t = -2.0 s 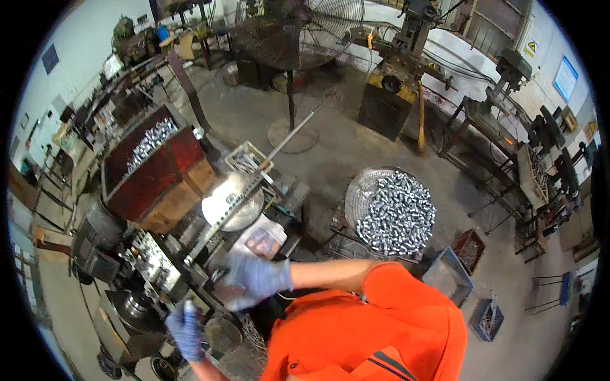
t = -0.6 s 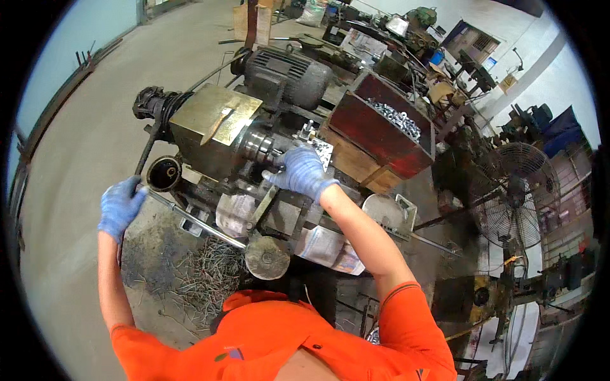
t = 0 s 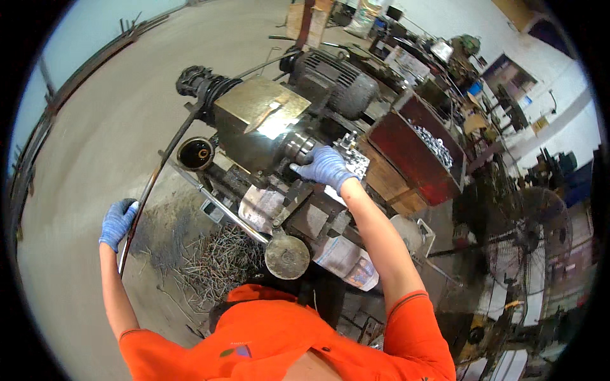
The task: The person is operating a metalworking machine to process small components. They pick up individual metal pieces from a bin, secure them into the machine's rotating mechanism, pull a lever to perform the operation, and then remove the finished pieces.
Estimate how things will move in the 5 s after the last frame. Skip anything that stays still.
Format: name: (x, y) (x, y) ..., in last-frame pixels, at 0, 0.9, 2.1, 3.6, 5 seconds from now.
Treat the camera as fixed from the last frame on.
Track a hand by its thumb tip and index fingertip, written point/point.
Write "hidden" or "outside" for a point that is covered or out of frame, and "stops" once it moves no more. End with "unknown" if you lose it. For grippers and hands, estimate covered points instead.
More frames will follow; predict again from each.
long curved metal lever: (152, 181) (136, 153) (149, 158) stops
steel lever with round hub: (219, 207) (219, 207) (213, 202) (210, 200) (207, 199)
steel feed lever with disc: (440, 271) (440, 271) (435, 279) (407, 319) (403, 317)
steel tool slide block: (351, 160) (351, 160) (333, 172) (329, 165) (327, 165)
left hand: (136, 207)/(134, 205) (135, 170)/(132, 160) (195, 167)/(191, 164) (214, 168)/(208, 167) (212, 166)/(205, 165)
right hand: (292, 169)/(310, 164) (320, 162)/(333, 162) (430, 283)/(439, 282) (402, 361)/(407, 365) (397, 362)/(401, 368)

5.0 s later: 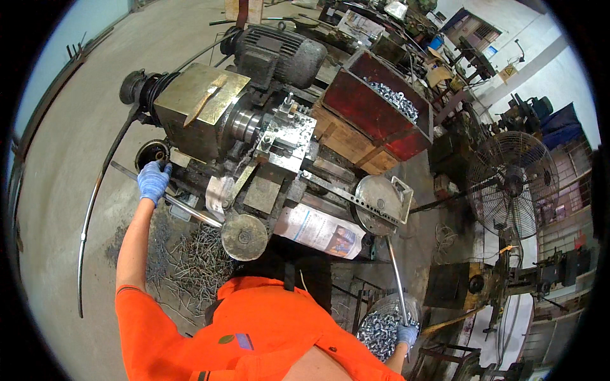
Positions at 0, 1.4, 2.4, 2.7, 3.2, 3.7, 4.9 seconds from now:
steel feed lever with disc: (396, 278) (395, 282) (396, 283) (400, 274) (422, 221) (433, 232) (433, 232)
left hand: (169, 165)/(163, 166) (169, 163)/(163, 163) (169, 163)/(163, 163) (166, 165)/(160, 165) (167, 167)/(165, 170) (174, 207)/(169, 203) (96, 200)/(92, 209)
right hand: (400, 325)/(406, 330) (396, 328)/(403, 332) (392, 322)/(400, 326) (394, 288)/(404, 287) (420, 227)/(433, 225) (389, 266)/(398, 267) (240, 148)/(257, 135)

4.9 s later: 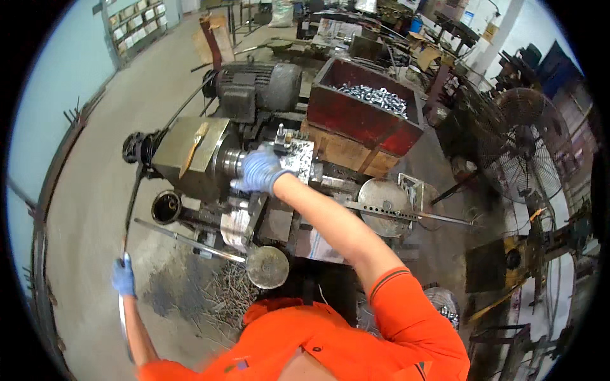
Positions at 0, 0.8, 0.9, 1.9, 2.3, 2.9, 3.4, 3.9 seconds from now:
long curved metal lever: (127, 233) (130, 229) (128, 227) hidden hidden (143, 222) stops
wooden-handled brush: (193, 149) (193, 149) (193, 149) (193, 149) (193, 149) (241, 179) (253, 182) (190, 147)
small shiny metal piece: (245, 165) (353, 106) (353, 106) hidden hidden hidden hidden hidden
left hand: (123, 253)/(121, 262) (148, 234)/(135, 222) (152, 222)/(138, 209) (175, 161)/(171, 149) (178, 170)/(174, 159) (230, 193)/(228, 182) (250, 195)/(249, 186) (187, 166)/(183, 155)
right hand: (239, 185)/(253, 170) (328, 122)/(341, 112) (340, 118)/(355, 107) (427, 254)/(439, 247) (423, 254)/(433, 249) (422, 254)/(427, 246) (412, 255)/(417, 247) (421, 260)/(426, 257)

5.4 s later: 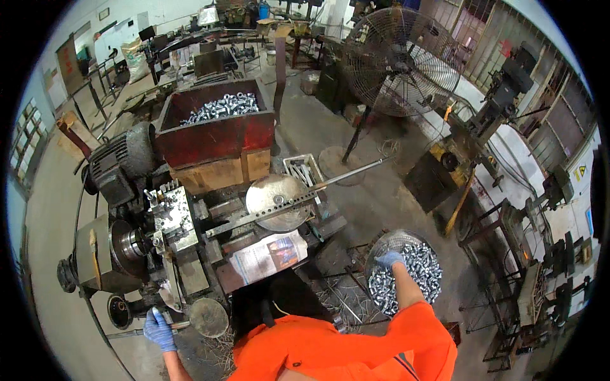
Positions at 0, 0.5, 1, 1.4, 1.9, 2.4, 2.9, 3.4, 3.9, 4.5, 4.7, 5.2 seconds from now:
long curved metal lever: (100, 338) (100, 338) (100, 338) (100, 338) (100, 338) (122, 366) (118, 367) (95, 364) (98, 370) stops
steel feed lever with disc: (351, 173) (351, 173) (351, 173) (351, 173) (351, 173) (351, 173) (351, 173) (351, 173) (351, 173) (354, 176) (366, 179) (376, 220)
small shiny metal piece: hidden (340, 240) (227, 284) (224, 276) (180, 277) (150, 238) (144, 239) (146, 236) (142, 244) stops
left hand: (155, 309)/(155, 309) (151, 287)/(152, 281) (222, 277)/(229, 286) (218, 272)/(221, 283) (175, 302)/(178, 298) outside outside outside (175, 325)/(172, 326) (130, 334)/(128, 334) (121, 321)/(119, 319) (134, 309)/(132, 313)
right hand: (376, 259)/(386, 258) (337, 245)/(338, 241) (231, 306)/(224, 289) (231, 298)/(223, 280) (202, 296)/(194, 284) (154, 257)/(159, 231) (147, 261)/(155, 238) (146, 259)/(158, 240) (246, 207)/(250, 196) (353, 185)/(356, 169) (355, 189)/(361, 176) (413, 247)/(424, 243)

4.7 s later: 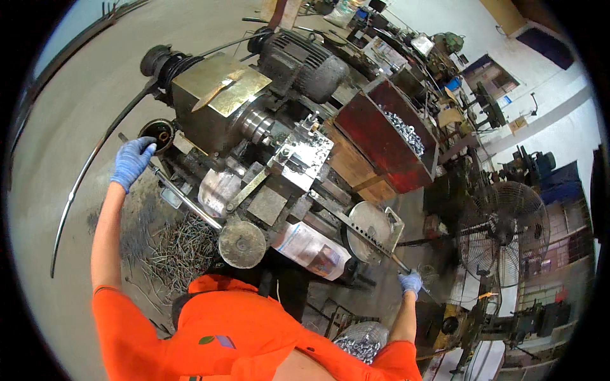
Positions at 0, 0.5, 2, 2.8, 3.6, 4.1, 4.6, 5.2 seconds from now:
steel feed lever with disc: (412, 277) (381, 306) (379, 309) (376, 307) (375, 308) stops
steel tool slide block: (302, 157) (295, 151) stops
left hand: (153, 146)/(152, 142) (172, 152)/(165, 151) (172, 149)/(167, 148) stops
right hand: (399, 275)/(411, 272) (380, 348)/(388, 353) (373, 353)/(380, 357) (370, 353)/(378, 357) (367, 355)/(377, 360) (367, 356)/(373, 361) stops

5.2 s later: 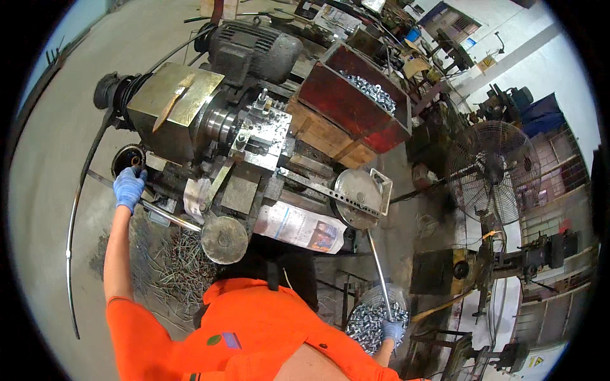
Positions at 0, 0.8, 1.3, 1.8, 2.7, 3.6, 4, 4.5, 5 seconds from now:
long curved metal lever: (75, 200) (75, 200) (75, 200) (75, 200) (75, 200) (85, 186) (97, 186) (97, 195) (88, 215)
steel feed lever with disc: (381, 274) (380, 277) (389, 265) (408, 218) (413, 220) stops
small shiny metal piece: (234, 130) (234, 130) (234, 130) (234, 130) (234, 130) (226, 129) (228, 128) (293, 104) hidden
left hand: (143, 171)/(138, 170) (144, 171)/(137, 171) (143, 171)/(137, 171) (124, 173)/(127, 172) (163, 211)/(154, 211) (78, 213)/(78, 224) (99, 223)/(93, 232) (102, 212)/(90, 208) (171, 118)/(162, 99)
right hand: (384, 320)/(394, 325) (382, 321)/(390, 326) (384, 272)/(396, 268) (393, 221)/(411, 214) (361, 261)/(367, 261) (215, 148)/(232, 137) (215, 149)/(233, 138) (280, 113)/(297, 113) (339, 190)/(351, 178)

